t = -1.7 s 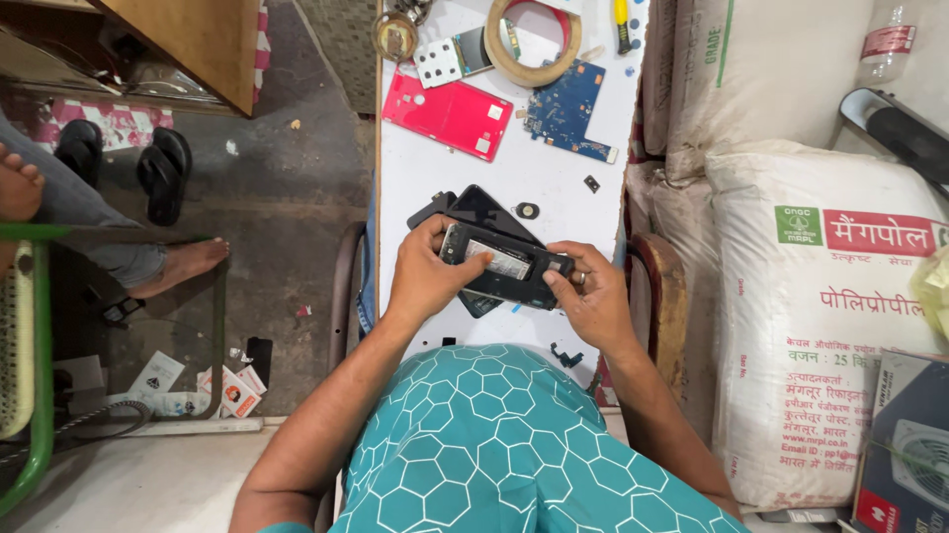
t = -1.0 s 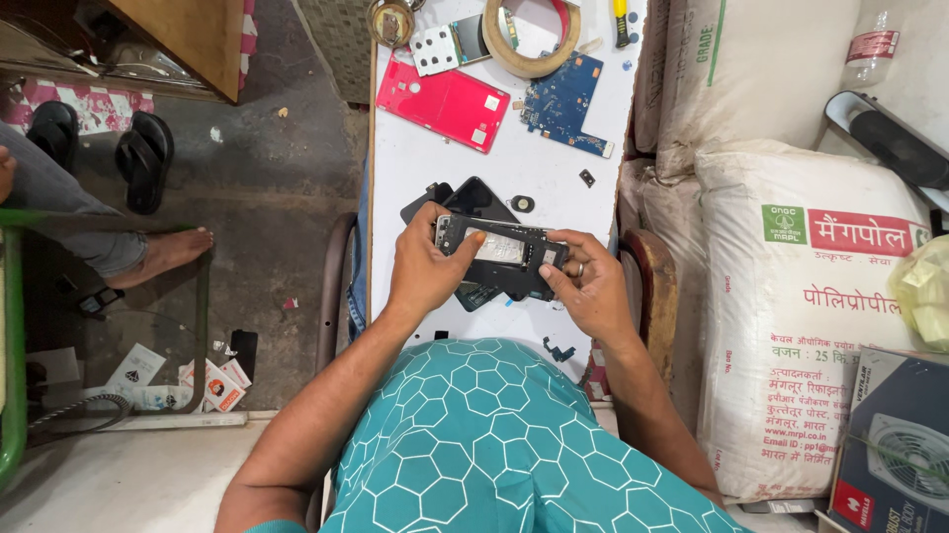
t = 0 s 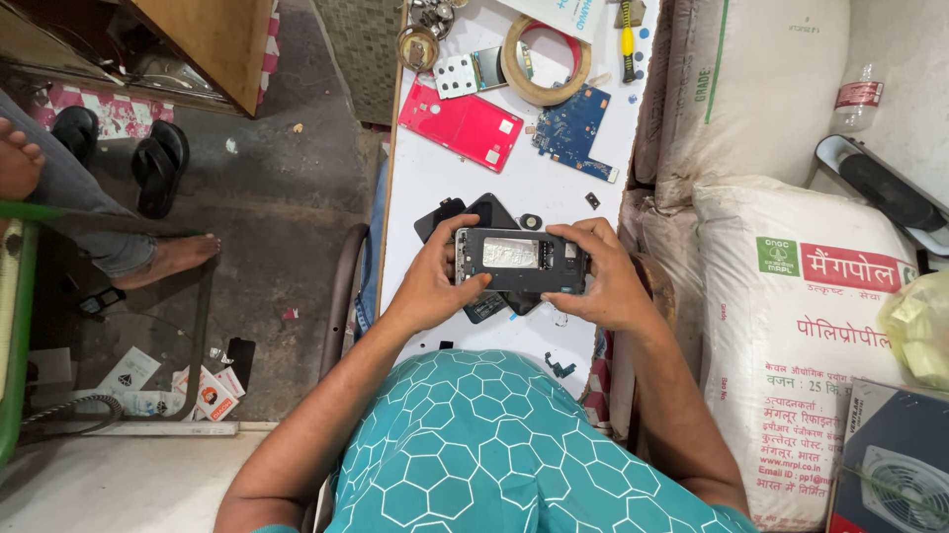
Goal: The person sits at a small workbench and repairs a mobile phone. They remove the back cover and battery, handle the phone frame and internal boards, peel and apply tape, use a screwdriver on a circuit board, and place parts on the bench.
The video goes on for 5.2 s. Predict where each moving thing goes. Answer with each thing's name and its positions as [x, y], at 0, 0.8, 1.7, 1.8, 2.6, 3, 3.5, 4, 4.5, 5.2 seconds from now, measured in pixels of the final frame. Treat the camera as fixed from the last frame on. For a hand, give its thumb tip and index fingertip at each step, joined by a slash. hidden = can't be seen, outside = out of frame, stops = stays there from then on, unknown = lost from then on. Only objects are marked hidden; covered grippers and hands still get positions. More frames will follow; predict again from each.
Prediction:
black phone body with white label: [519, 261] [517, 264] [514, 261] [515, 261] [508, 264] [510, 304] [510, 297] [511, 296] [495, 301] [489, 302]
left hand: [487, 282]/[476, 218] [486, 296]/[480, 211] [487, 268]/[482, 214] [488, 266]/[483, 215] [484, 273]/[474, 237] [514, 305]/[510, 288] [511, 294]/[504, 281] [512, 287]/[509, 281] [506, 259]/[508, 260] [494, 270]/[493, 276]
right hand: [546, 300]/[547, 230] [541, 308]/[543, 235] [538, 305]/[539, 233] [537, 305]/[541, 233] [550, 275]/[563, 225] [546, 286]/[542, 244] [553, 275]/[550, 261] [554, 270]/[550, 260] [535, 269]/[532, 263] [523, 263]/[525, 264]

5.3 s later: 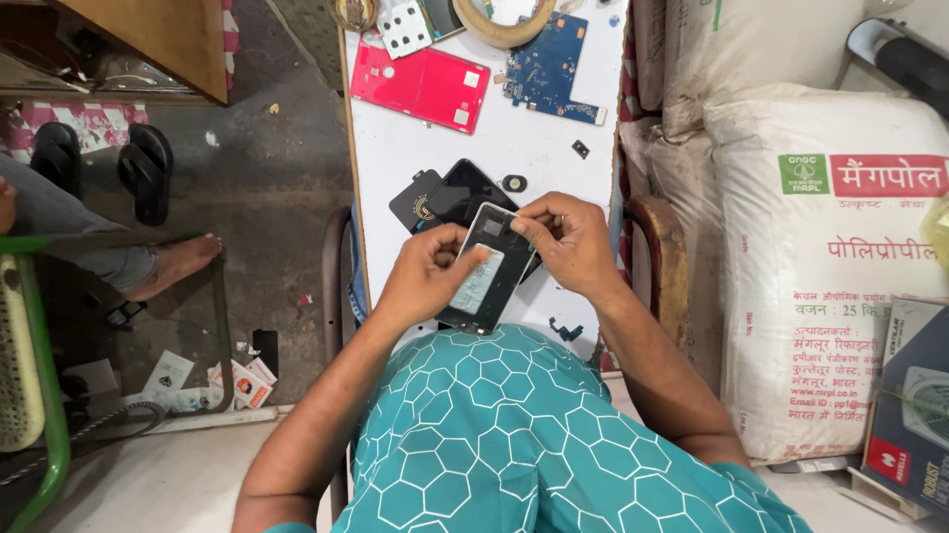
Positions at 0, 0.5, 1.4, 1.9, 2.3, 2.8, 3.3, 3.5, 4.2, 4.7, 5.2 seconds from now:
black phone body with white label: [485, 268] [487, 245] [489, 210] [491, 207] [491, 203] [497, 198] [564, 150] [622, 125] [625, 121] [648, 136] [634, 122]
left hand: [483, 255]/[484, 248] [480, 251]/[476, 236] [483, 267]/[473, 275] [480, 269]/[474, 273] [455, 251]/[475, 260] [476, 258]/[481, 242] [392, 246]/[331, 210] [408, 238]/[379, 215] [370, 368]/[337, 340] [370, 367]/[353, 350] [369, 368]/[352, 364]
right hand: [514, 223]/[518, 222] [490, 274]/[506, 210] [510, 266]/[508, 213] [507, 266]/[507, 216] [510, 259]/[504, 213] [496, 262]/[505, 209] [559, 208]/[567, 172] [605, 173]/[617, 146] [623, 169]/[627, 148] [635, 185]/[645, 156] [618, 169]/[626, 147]

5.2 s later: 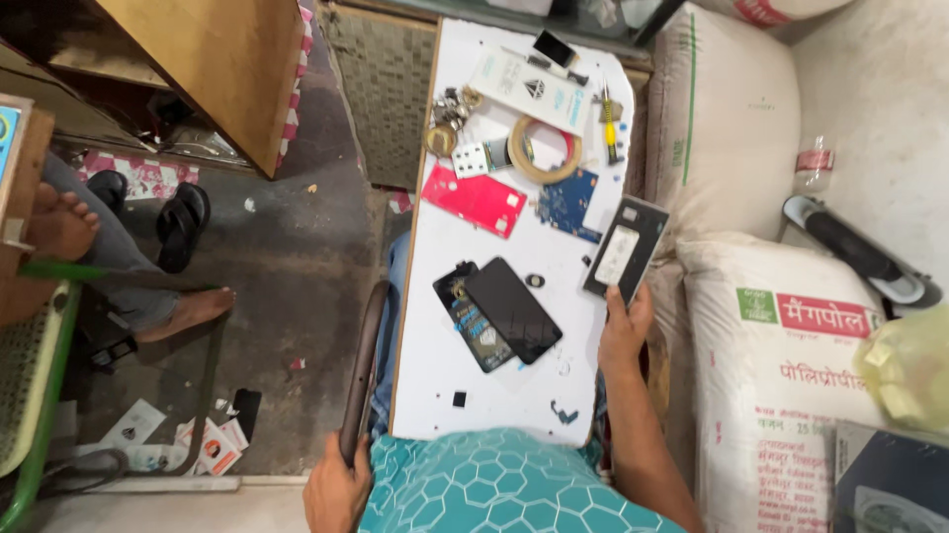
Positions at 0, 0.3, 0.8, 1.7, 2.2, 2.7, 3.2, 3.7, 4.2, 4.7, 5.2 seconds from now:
black phone body with white label: [626, 252] [615, 248] [607, 255] [613, 254] [583, 267] [498, 307] [486, 305] [516, 358] [516, 382] [517, 385] [505, 383]
left hand: [364, 440]/[346, 435] [356, 430]/[332, 422] [454, 370]/[431, 308] [499, 333]/[478, 274] [494, 335]/[478, 284] [492, 314]/[495, 299] [480, 311]/[480, 296] [467, 372]/[474, 339] [518, 341]/[516, 332] [515, 344]/[514, 340] [494, 343]/[493, 338]
right hand: [612, 286]/[619, 269] [605, 283]/[609, 268] [599, 294]/[601, 280] [604, 291]/[608, 276] [587, 318]/[582, 296] [520, 355]/[512, 322] [530, 356]/[518, 312] [557, 322]/[550, 305] [531, 335]/[528, 330] [518, 332]/[523, 334] [536, 334]/[529, 326]

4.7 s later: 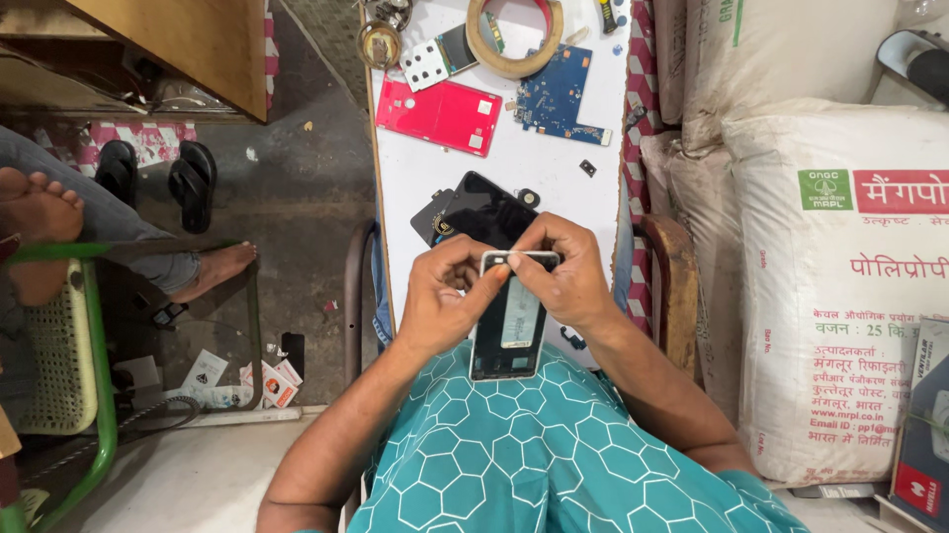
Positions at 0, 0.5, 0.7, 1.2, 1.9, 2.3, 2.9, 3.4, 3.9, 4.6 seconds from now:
black phone body with white label: [512, 315] [500, 314] [500, 317] [498, 322] [468, 277] [493, 283] [501, 289] [507, 289] [505, 292] [505, 266]
left hand: [504, 272]/[503, 267] [484, 273]/[482, 267] [488, 278]/[484, 271] [500, 283]/[499, 256] [437, 255]/[422, 228] [458, 283]/[456, 247] [449, 271]/[474, 256] [457, 276]/[476, 274] [491, 300]/[509, 272] [460, 280]/[470, 264]
right hand: [510, 257]/[517, 259] [532, 257]/[523, 248] [531, 259]/[528, 255] [526, 264]/[529, 262] [521, 295]/[505, 267] [542, 265]/[532, 257] [547, 261]/[536, 251] [544, 263]/[541, 248] [514, 287]/[523, 275] [561, 269]/[564, 219]

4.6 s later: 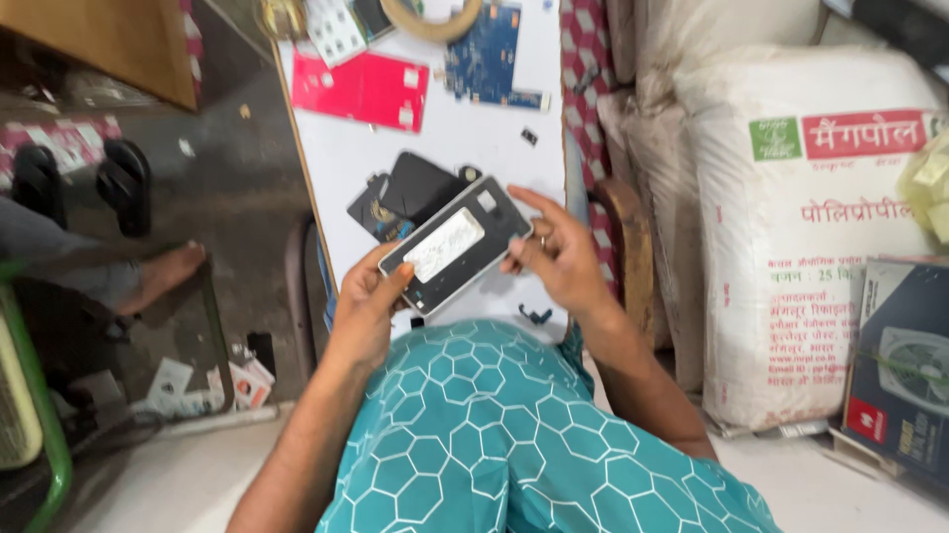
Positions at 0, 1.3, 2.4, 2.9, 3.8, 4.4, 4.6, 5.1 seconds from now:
black phone body with white label: [455, 246] [378, 227] [411, 200] [420, 205] [448, 195] [434, 195] [434, 190] [432, 203]
left hand: [410, 265]/[420, 247] [412, 255]/[388, 224] [429, 234]/[409, 192] [365, 189]/[383, 182] [397, 203]/[413, 192] [420, 223]/[397, 180] [419, 219]/[393, 177] [404, 229]/[385, 183]
right hand: [512, 244]/[511, 191] [530, 285]/[535, 274] [464, 222]/[464, 223] [479, 212]/[477, 215] [509, 185]/[503, 188] [487, 203]/[482, 178] [490, 201]/[484, 171] [492, 229]/[498, 158]

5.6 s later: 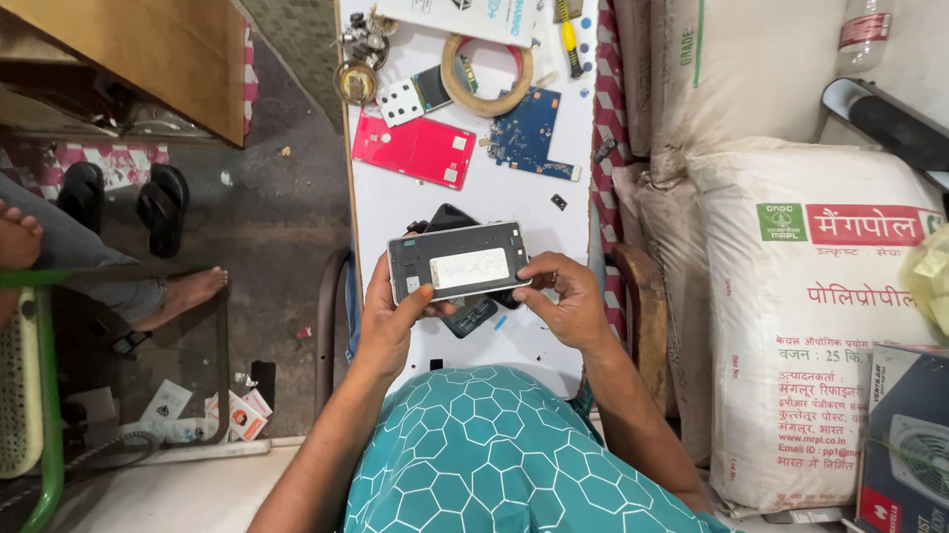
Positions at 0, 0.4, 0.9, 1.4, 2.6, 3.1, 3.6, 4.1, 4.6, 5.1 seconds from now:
black phone body with white label: [460, 262] [474, 277] [469, 327] [473, 334] [479, 335] [483, 337] [494, 340] [499, 332] [472, 309] [481, 291]
left hand: [430, 285]/[419, 240] [468, 328]/[457, 272] [469, 307]/[462, 289] [485, 321]/[477, 305] [492, 328]/[490, 310] [500, 334]/[496, 311] [511, 337]/[507, 318] [506, 332]/[507, 316] [485, 309]/[485, 301] [465, 298]/[482, 298]
right hand: [516, 295]/[523, 275] [518, 277]/[542, 217] [495, 306]/[487, 290] [495, 311]/[493, 310] [508, 307]/[502, 308] [509, 308]/[515, 316] [512, 281]/[512, 281] [516, 268]/[514, 267] [509, 311]/[508, 308] [523, 295]/[516, 291]

